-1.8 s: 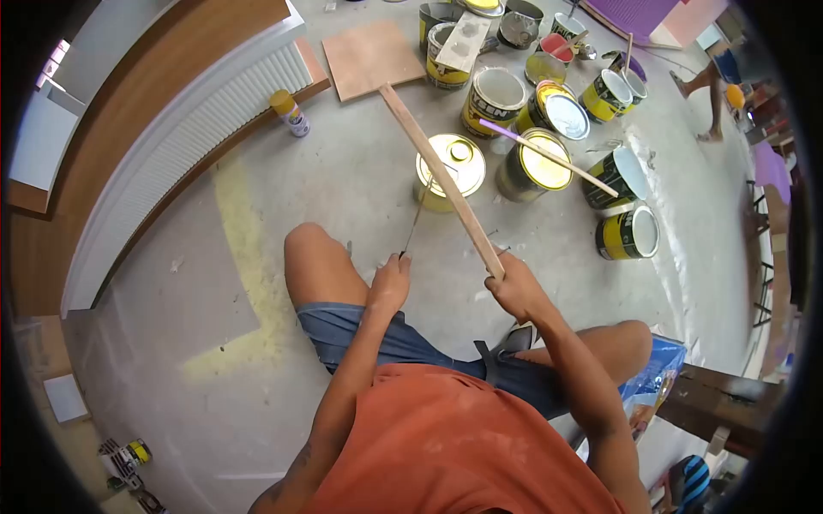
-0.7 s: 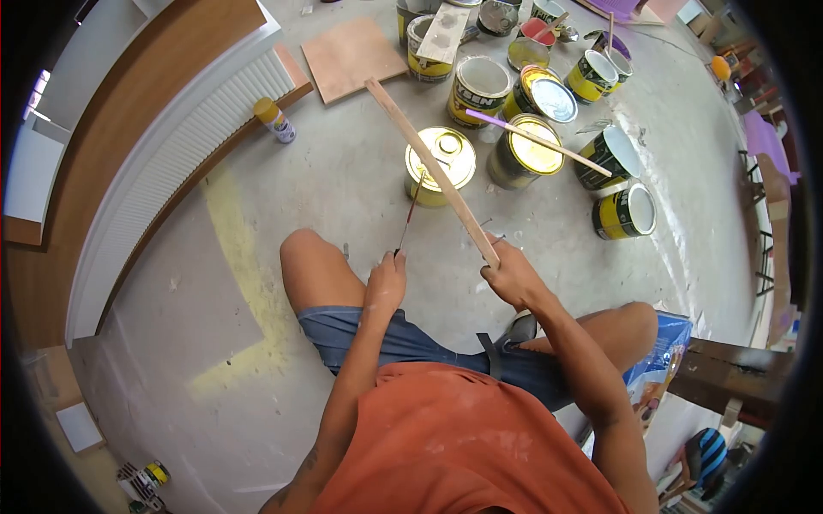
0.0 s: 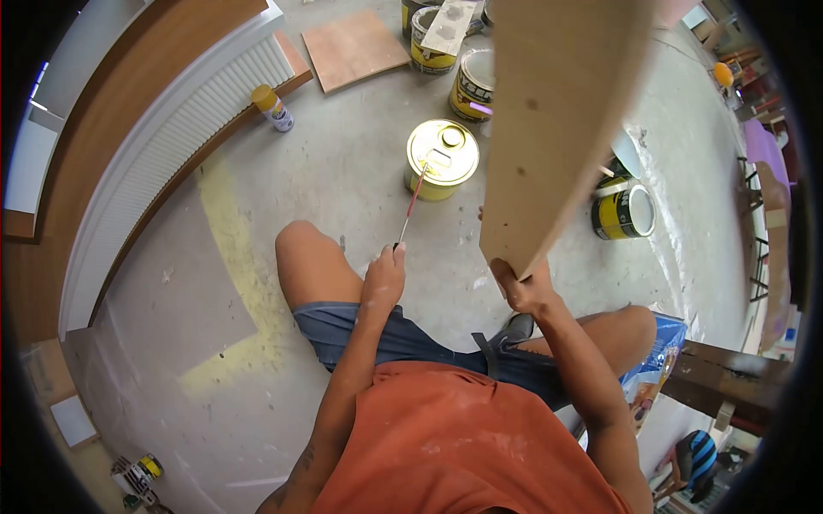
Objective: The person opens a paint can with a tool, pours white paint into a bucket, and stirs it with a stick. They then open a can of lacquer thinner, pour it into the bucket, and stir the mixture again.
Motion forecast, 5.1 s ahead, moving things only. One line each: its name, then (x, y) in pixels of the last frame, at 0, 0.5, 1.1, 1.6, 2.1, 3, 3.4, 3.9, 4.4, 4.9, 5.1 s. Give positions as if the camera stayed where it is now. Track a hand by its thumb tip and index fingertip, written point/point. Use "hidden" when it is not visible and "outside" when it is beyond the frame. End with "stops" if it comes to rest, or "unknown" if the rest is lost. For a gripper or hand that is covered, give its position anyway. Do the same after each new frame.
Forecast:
wooden plank: (547, 141) (578, 143) (519, 139) (472, 150) (472, 159) (512, 191) (510, 199) (506, 174) (516, 172) (522, 192) (521, 195)
small paint roller frame: (408, 217) (407, 215) (408, 219) (409, 217) (408, 216) (410, 227) (428, 227) (443, 227) (449, 225) stops
left hand: (401, 245)/(394, 257) (400, 244)/(393, 257) (402, 246)/(396, 259) (401, 245)/(395, 257) (400, 245)/(393, 256) (408, 252)/(405, 264) (432, 243)/(437, 268) (450, 239)/(466, 263) (457, 237)/(474, 258) (452, 242)/(470, 262) (462, 239)/(469, 262)
right hand: (497, 265)/(492, 221) (499, 265)/(493, 224) (497, 268)/(491, 231) (491, 277)/(486, 243) (493, 283)/(485, 262) (501, 261)/(495, 258) (502, 267)/(494, 263) (524, 247)/(506, 237) (545, 240)/(527, 234) (549, 260)/(531, 255) (550, 259)/(532, 256)

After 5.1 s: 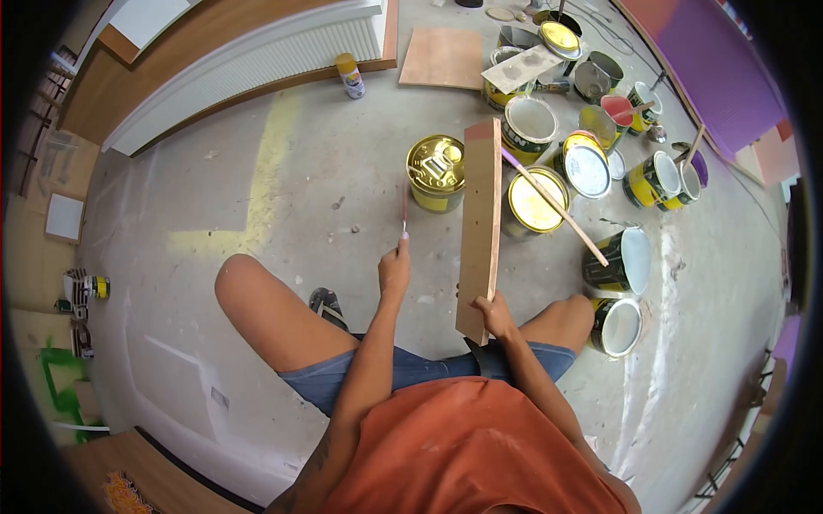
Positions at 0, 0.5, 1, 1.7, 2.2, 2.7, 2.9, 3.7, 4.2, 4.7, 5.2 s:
wooden plank: (481, 229) (506, 212) (431, 200) (448, 171) (527, 142) (553, 144) (442, 195) (499, 226) (515, 231) (504, 226) (503, 223)
small paint roller frame: (405, 222) (408, 226) (407, 234) (405, 234) (407, 226) (406, 226) (406, 232) (427, 233) (440, 234) (425, 233) (425, 235)
left hand: (405, 234)/(407, 261) (407, 244)/(406, 263) (406, 244)/(407, 264) (404, 246)/(403, 267) (402, 245)/(400, 263) (402, 242)/(399, 261) (401, 250)/(399, 266) (426, 243)/(438, 266) (442, 242)/(459, 265) (423, 247)/(431, 267) (429, 248)/(445, 268)
right hand: (474, 301)/(464, 291) (478, 293)/(473, 277) (470, 288)/(468, 261) (476, 292)/(478, 277) (471, 274)/(466, 243) (479, 269)/(476, 238) (479, 289)/(478, 270) (481, 297)/(474, 288) (489, 297)/(483, 290) (487, 292)/(478, 282) (488, 292)/(478, 280)

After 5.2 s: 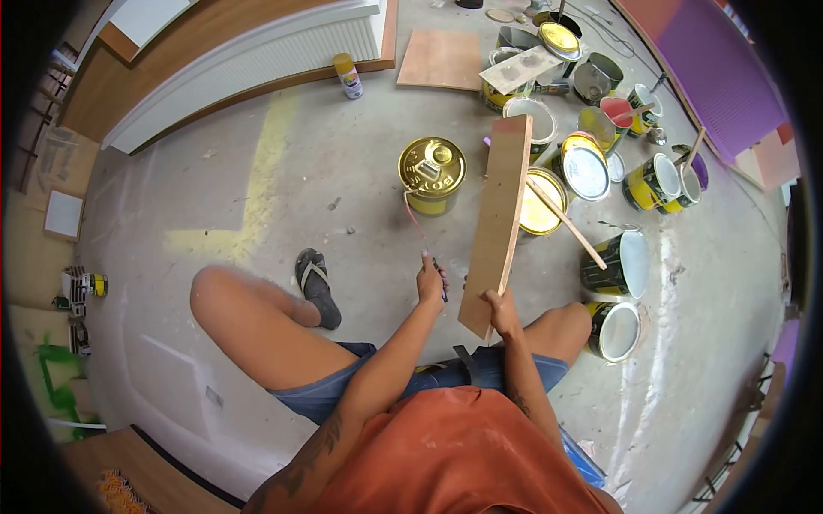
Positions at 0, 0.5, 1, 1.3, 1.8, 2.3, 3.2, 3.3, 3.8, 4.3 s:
wooden plank: (499, 225) (506, 228) (511, 224) (504, 223) (496, 222) (496, 225) (493, 215) (491, 213) (489, 203) (507, 154)
small paint roller frame: (420, 236) (426, 240) (431, 239) (416, 237) (410, 238) (404, 234) (440, 166) (443, 175) (433, 169) (434, 170)
left hand: (424, 250)/(440, 270) (448, 260)/(439, 272) (457, 258)/(443, 272) (428, 260)/(427, 278) (418, 259)/(412, 274) (414, 255)/(409, 279) (429, 191)/(419, 195) stops
right hand: (483, 294)/(473, 283) (489, 295)/(478, 282) (491, 288)/(479, 275) (489, 288)/(480, 277) (484, 291)/(476, 284) (487, 292)/(482, 288) (483, 292)/(482, 285) (480, 292)/(481, 285) (478, 286)/(478, 278) (487, 268)/(491, 239)

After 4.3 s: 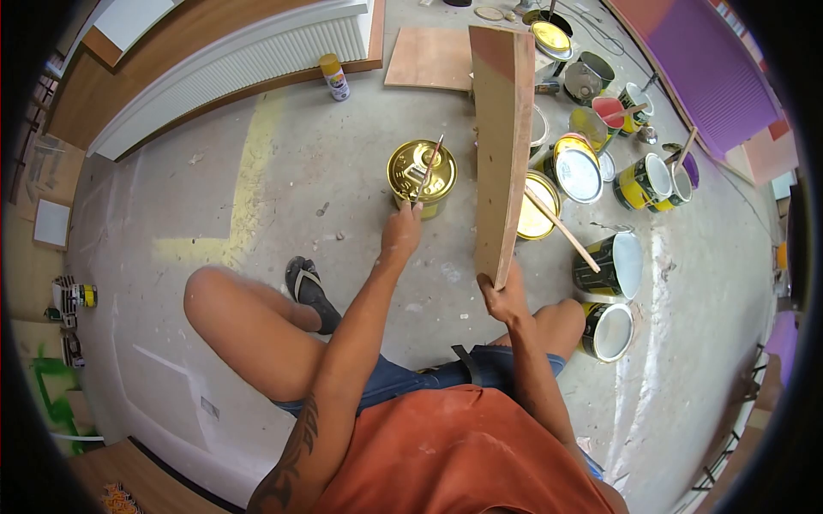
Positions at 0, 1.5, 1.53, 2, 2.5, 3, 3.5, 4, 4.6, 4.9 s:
wooden plank: (502, 161) (483, 191) (483, 197) (460, 241) (451, 250) (450, 249) (481, 243) stops
small paint roller frame: (426, 176) (425, 166) (424, 165) (428, 142) (442, 132) (441, 127) (417, 133) (413, 142) (404, 155) (404, 149)
left hand: (419, 204)/(408, 206) (411, 207)/(401, 197) (412, 205)/(402, 193) (419, 164)/(414, 165) (440, 121)/(438, 117) (445, 108)/(446, 100) (418, 143)/(403, 138) (404, 163)/(392, 159) (395, 184)/(388, 173) (396, 174)/(390, 161)
right hand: (483, 277)/(485, 247) (480, 275)/(486, 265) (478, 280)/(483, 270) (464, 307)/(464, 303) (465, 321)/(462, 321) (465, 321)/(462, 320) (484, 321)/(472, 316) (476, 314)/(474, 307) stops

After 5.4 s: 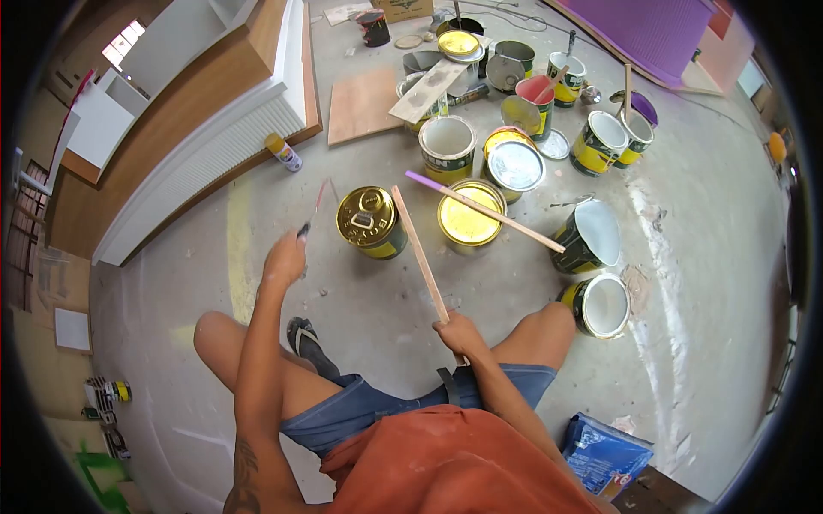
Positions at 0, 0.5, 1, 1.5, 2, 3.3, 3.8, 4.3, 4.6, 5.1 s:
wooden plank: (423, 263) (413, 199) stops
small paint roller frame: (315, 211) (295, 258) (354, 156) (406, 163) stops
empty bent paint bucket with pale interior: (588, 238) (588, 238) (588, 238) (588, 238) (588, 238) (605, 226) (604, 250) (437, 308) (429, 297) (422, 290)
left hand: (302, 237)/(298, 237) (295, 289)/(283, 275) (365, 182)/(348, 165) (390, 347)/(390, 335) (413, 389)/(417, 381) (410, 371)/(413, 363) (410, 370)/(414, 364) (397, 384)/(405, 378) (383, 403)/(400, 401) (397, 358)/(402, 362)
right hand: (436, 324)/(443, 314) (408, 256)/(432, 234) (420, 302)/(424, 296) (434, 309)/(437, 307) (622, 315)/(621, 322) (599, 230)/(592, 225) (592, 281)/(580, 280) (436, 325)/(428, 327) (428, 311)/(419, 315) (502, 222)/(503, 210)

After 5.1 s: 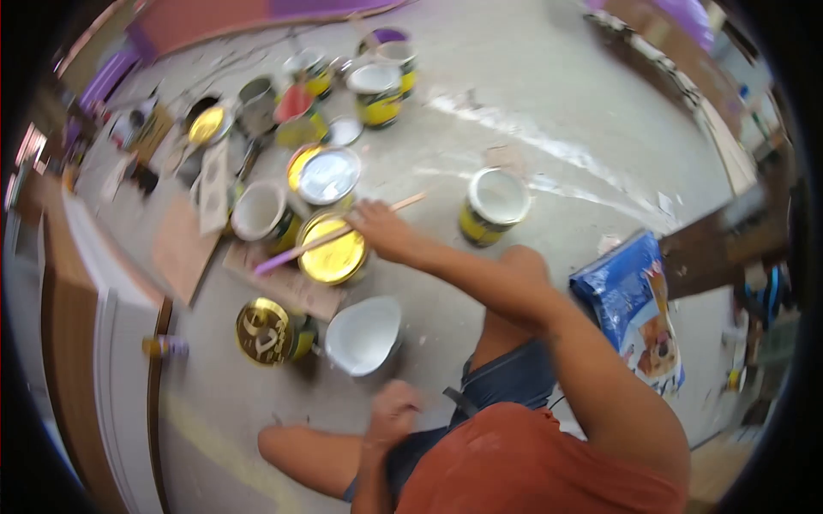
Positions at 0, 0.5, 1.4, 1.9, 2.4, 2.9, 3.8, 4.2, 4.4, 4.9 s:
round gold paint can lid: (331, 248) (331, 244) (331, 239) (296, 213) (482, 201) (503, 194) stops
purple-tipped wooden stirring stick: (339, 233) (363, 207) (362, 200) (404, 158) (550, 152) (527, 167) (522, 211) (516, 194) stops
left hand: (407, 408)/(413, 406) (310, 271)/(312, 272) (295, 255)/(295, 255) (302, 248)/(313, 235) (454, 207)/(453, 206) (482, 197)/(476, 197) (476, 204)/(468, 206) (438, 338)/(441, 332) (326, 368)/(325, 355) (327, 377)/(308, 368)
right hand: (359, 228)/(350, 218) (400, 239)/(401, 239) (382, 235)/(382, 239) (411, 199)/(408, 204) (538, 178)/(535, 173) (526, 195)/(526, 184) (518, 202)/(531, 187) (512, 211)/(525, 191) (475, 237)/(477, 220) (399, 307)/(399, 303)

